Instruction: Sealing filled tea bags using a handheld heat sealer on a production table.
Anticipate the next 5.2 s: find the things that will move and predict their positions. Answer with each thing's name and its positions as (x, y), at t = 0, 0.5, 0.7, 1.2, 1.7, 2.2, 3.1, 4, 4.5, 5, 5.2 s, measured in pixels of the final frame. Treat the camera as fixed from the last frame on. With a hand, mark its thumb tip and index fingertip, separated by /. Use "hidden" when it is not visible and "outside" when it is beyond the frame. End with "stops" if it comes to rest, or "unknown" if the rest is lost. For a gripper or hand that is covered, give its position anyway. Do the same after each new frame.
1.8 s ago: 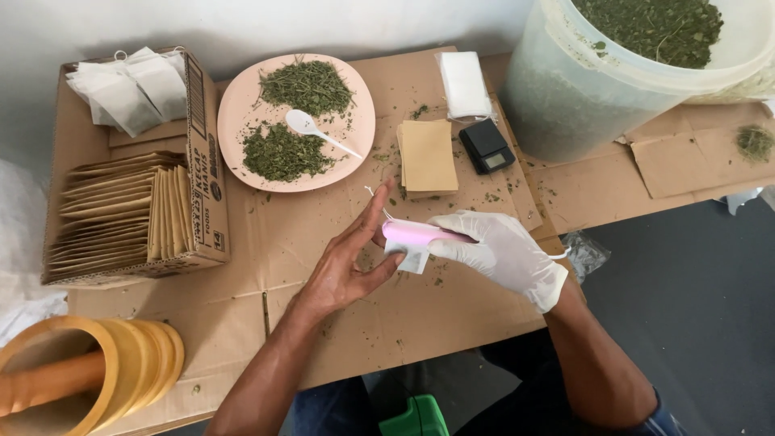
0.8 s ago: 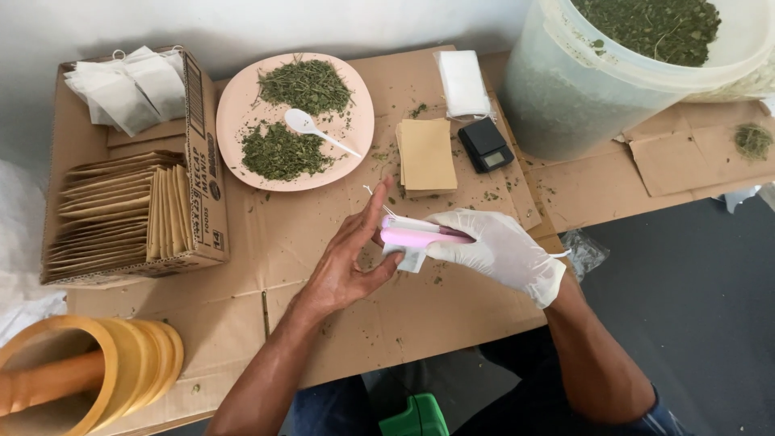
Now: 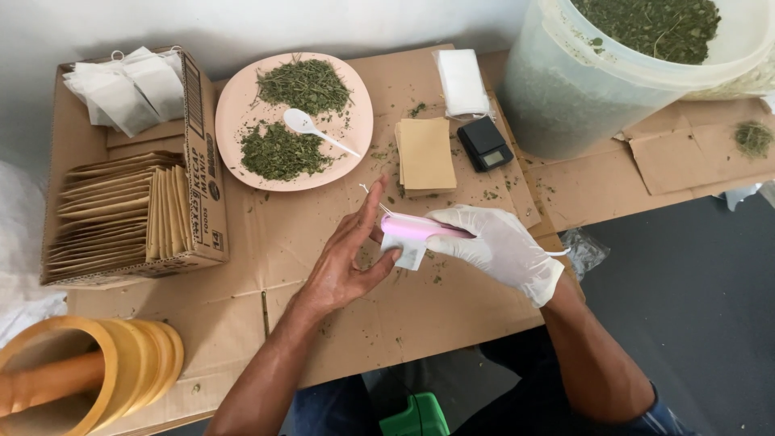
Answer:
pink handheld heat sealer: (437, 230) (437, 229) (435, 227) (433, 227) (433, 226) (434, 226) (433, 226) (432, 226) (427, 219) (415, 216) (414, 217)
white filled tea bag: (404, 249) (405, 248) (404, 247) (403, 244) (402, 245) (403, 245) (402, 244) (399, 245) (389, 240) (379, 239) (378, 238)
left hand: (396, 254)/(375, 184) (396, 253)/(372, 183) (395, 251)/(371, 183) (395, 248)/(369, 179) (393, 247)/(368, 179) (394, 248)/(369, 181) (393, 247)/(369, 180) (391, 245)/(366, 180) (384, 241)/(357, 175) (376, 238)/(350, 172) (374, 238)/(348, 171)
right hand: (424, 244)/(429, 216) (425, 241)/(430, 214) (426, 239)/(429, 212) (425, 239)/(428, 210) (423, 238)/(427, 210) (425, 238)/(429, 209) (422, 239)/(426, 211) (418, 237)/(423, 208) (408, 233)/(415, 202) (402, 229)/(411, 203) (398, 231)/(405, 207)

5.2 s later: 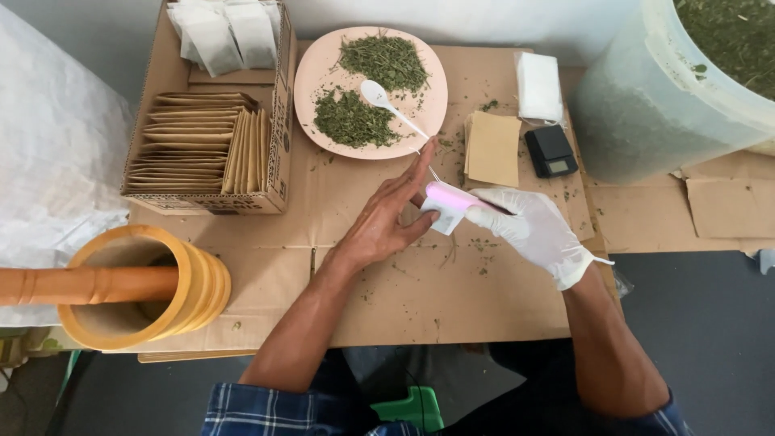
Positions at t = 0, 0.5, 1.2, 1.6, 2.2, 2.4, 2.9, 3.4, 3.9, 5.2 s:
pink handheld heat sealer: (475, 203) (442, 211) hidden (482, 265) (471, 253) (469, 251) (484, 230) stops
white filled tea bag: (443, 214) (443, 215) (424, 194) (398, 172) (385, 162) (384, 162) (386, 160) (385, 159) (383, 159) (420, 197)
kraft paper pouch: (493, 149) (493, 149) (493, 149) (493, 149) (493, 149) (493, 149) (493, 149) (496, 143) (491, 134) (399, 231)
left hand: (437, 215)/(432, 143) (437, 216)/(434, 144) (415, 200)/(402, 129) (394, 178)/(357, 108) (377, 174)/(345, 105) (374, 169)/(342, 105) (380, 169)/(346, 102) (380, 170)/(346, 102) (377, 167)/(344, 102) (405, 210)/(392, 123)
right hand: (461, 213)/(468, 193) (465, 213)/(466, 197) (473, 207)/(483, 174) (509, 252)/(513, 215) (494, 260)/(501, 215) (496, 252)/(505, 213) (500, 197)/(499, 167) (507, 178)/(510, 171) (535, 134)/(538, 138) (440, 197)/(435, 112)

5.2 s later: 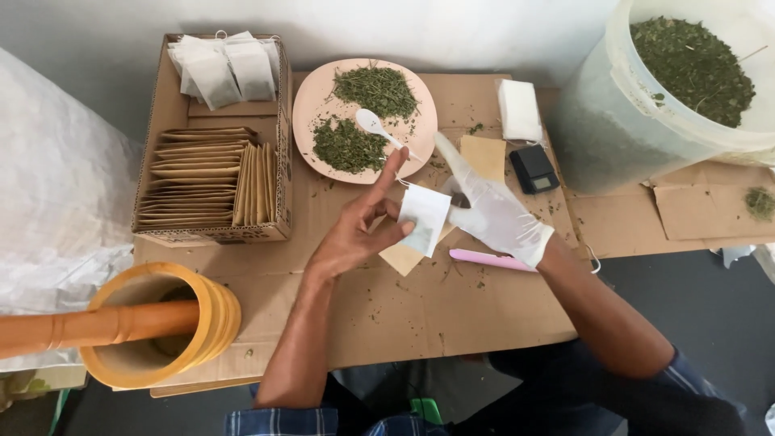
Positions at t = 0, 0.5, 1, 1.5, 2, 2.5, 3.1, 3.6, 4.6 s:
white filled tea bag: (423, 219) (427, 220) (458, 182) (437, 205) (434, 236) (446, 240) (453, 243) (453, 249) (461, 270)
kraft paper pouch: (406, 252) (407, 255) (405, 222) (410, 229) (420, 210) (431, 218) (435, 222) (433, 228) (448, 246)
left hand: (409, 231)/(395, 154) (417, 229)/(404, 155) (401, 216)/(352, 133) (402, 213)/(378, 144) (421, 224)/(415, 171) (437, 241)/(437, 193) (440, 249)/(439, 202) (434, 256)/(434, 183) (451, 271)/(467, 207)
right hand: (440, 218)/(433, 141) (444, 199)/(440, 180) (465, 166)/(453, 124) (438, 205)/(429, 191) (418, 226)/(421, 214) (417, 221)/(432, 220) (443, 211)/(443, 214) (445, 220)/(443, 207) (463, 248)/(463, 234)

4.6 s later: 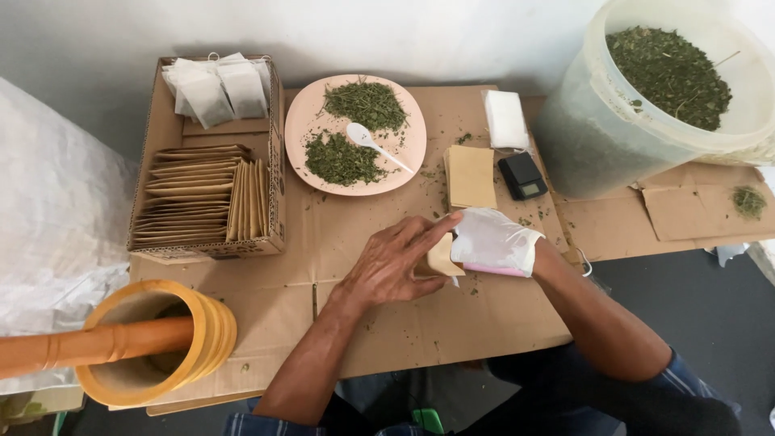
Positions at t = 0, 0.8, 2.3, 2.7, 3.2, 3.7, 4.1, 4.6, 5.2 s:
white filled tea bag: (455, 279) hidden (463, 218) (450, 209) (446, 208) (436, 209) (435, 214) (435, 218) (430, 224)
kraft paper pouch: (441, 256) (439, 251) (431, 246) (428, 242) (426, 240) (418, 231) (421, 228) (423, 230) (414, 229)
left hand: (445, 280)/(457, 217) (447, 276)/(448, 221) (445, 275)/(427, 216) (447, 271)/(424, 207) (446, 272)/(420, 204) (439, 253)/(409, 195) (435, 249)/(410, 198) (440, 246)/(416, 199) (435, 242)/(411, 201)
right hand: (457, 257)/(457, 243) (447, 255)/(436, 230) (474, 213)/(463, 198) (458, 207)/(452, 193) (451, 205)/(448, 199) (446, 224)/(446, 172) (436, 235)/(437, 213) (432, 234)/(434, 217) (435, 235)/(424, 220)

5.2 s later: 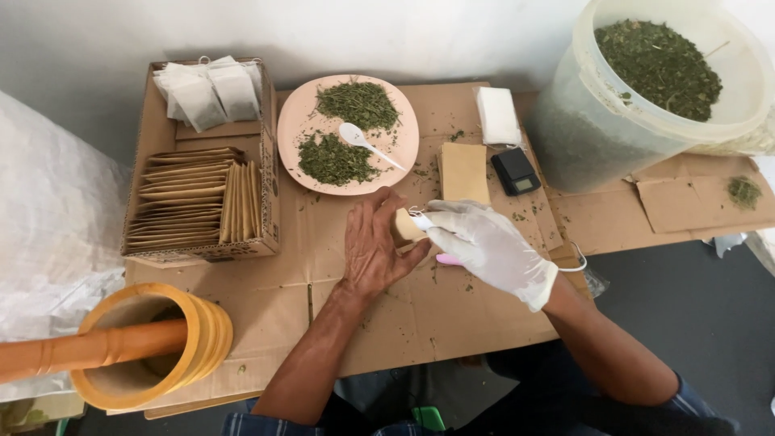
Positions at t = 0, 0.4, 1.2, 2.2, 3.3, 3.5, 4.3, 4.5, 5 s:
kraft paper pouch: (407, 226) (409, 229) (412, 230) (427, 228) (431, 237) (395, 221) (381, 222) (385, 222) (374, 224)
left hand: (428, 239)/(403, 199) (426, 245)/(409, 208) (420, 241)/(407, 216) (385, 217)/(399, 197) (422, 229)/(434, 214) (369, 219)/(379, 202) (356, 211)/(369, 209) (359, 217)/(369, 214) (350, 214)/(362, 204)
right hand: (427, 232)/(415, 217) (410, 249)/(399, 228) (407, 247)/(421, 257) (431, 260)/(409, 237) (447, 261)/(426, 244) (466, 242)/(441, 224) (439, 241)/(434, 211) (430, 246)/(427, 212) (425, 261)/(438, 222)

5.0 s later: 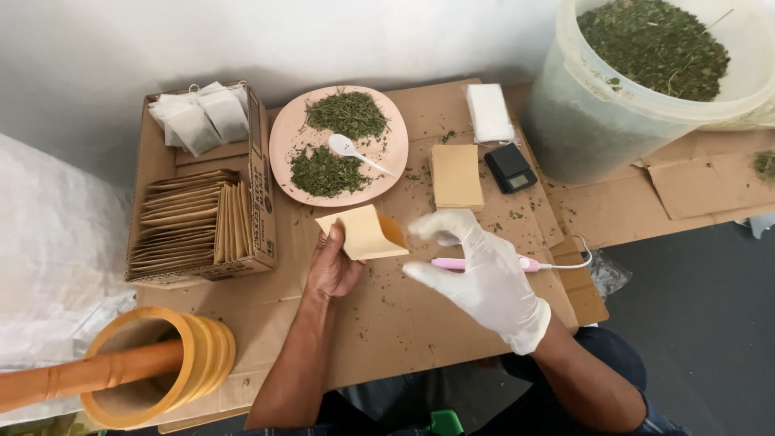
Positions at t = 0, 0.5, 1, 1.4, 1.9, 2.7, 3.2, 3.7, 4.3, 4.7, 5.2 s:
pink handheld heat sealer: (470, 264) (470, 264) (470, 264) (470, 264) (470, 264) (470, 264) (470, 264) (470, 264) (482, 255) (496, 237) (458, 244)
kraft paper pouch: (364, 233) (401, 243) (406, 247) (404, 258) (410, 265) (414, 278) (412, 273) (424, 252) (392, 252) (400, 247) (416, 263)
left hand: (340, 225)/(352, 213) (392, 258)/(393, 220) (408, 260)/(411, 239) (396, 244)/(393, 261) (397, 240)/(394, 255) (408, 238)/(416, 238) (403, 243)/(407, 241) (420, 267)/(421, 247) (387, 240)/(387, 226) (384, 232)/(389, 230) (404, 245)/(413, 239)
right hand: (403, 270)/(415, 229) (416, 245)/(418, 232) (414, 246)/(420, 237) (422, 246)/(432, 244) (426, 238)/(437, 245) (423, 244)/(436, 250) (429, 247)/(431, 245) (447, 233)/(447, 231) (467, 277)/(474, 238) (457, 255)/(461, 212) (441, 264)/(442, 229)

